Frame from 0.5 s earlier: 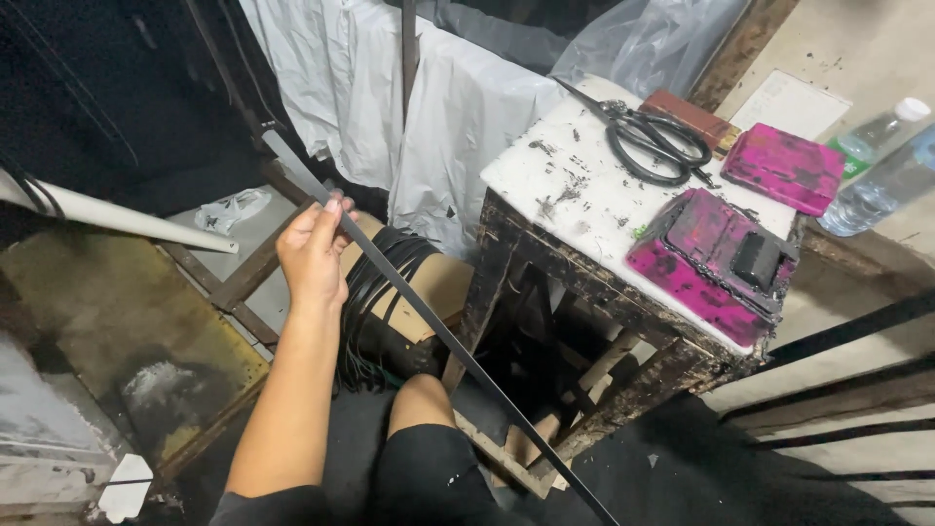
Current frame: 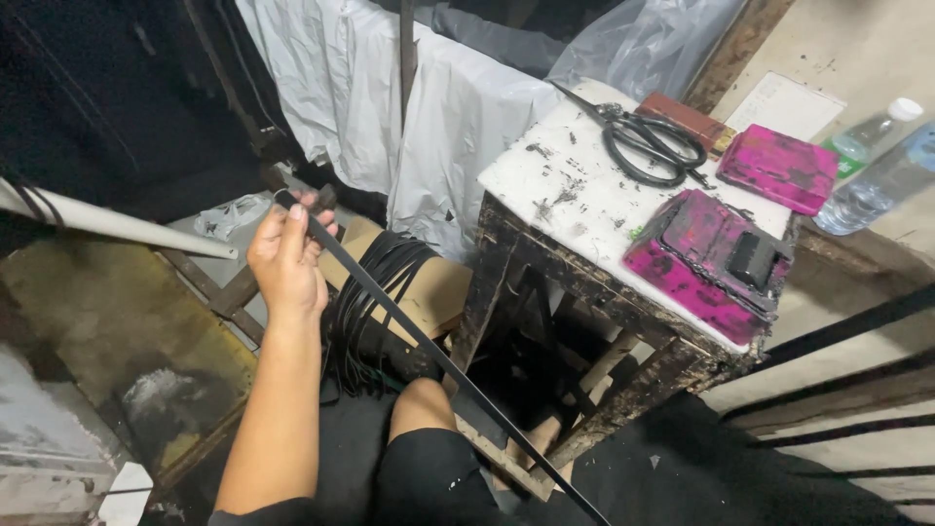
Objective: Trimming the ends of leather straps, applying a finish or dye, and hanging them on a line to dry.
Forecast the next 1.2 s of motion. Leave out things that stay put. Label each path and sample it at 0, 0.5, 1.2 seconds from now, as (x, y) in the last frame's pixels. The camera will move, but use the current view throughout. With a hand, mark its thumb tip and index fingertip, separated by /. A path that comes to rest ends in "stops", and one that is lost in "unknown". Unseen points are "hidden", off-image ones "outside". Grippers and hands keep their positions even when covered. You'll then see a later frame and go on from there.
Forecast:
long black leather strap: (446, 364) (447, 445) (617, 491)
left hand: (298, 206)/(299, 196) (429, 356)/(453, 327) (602, 489)/(608, 476)

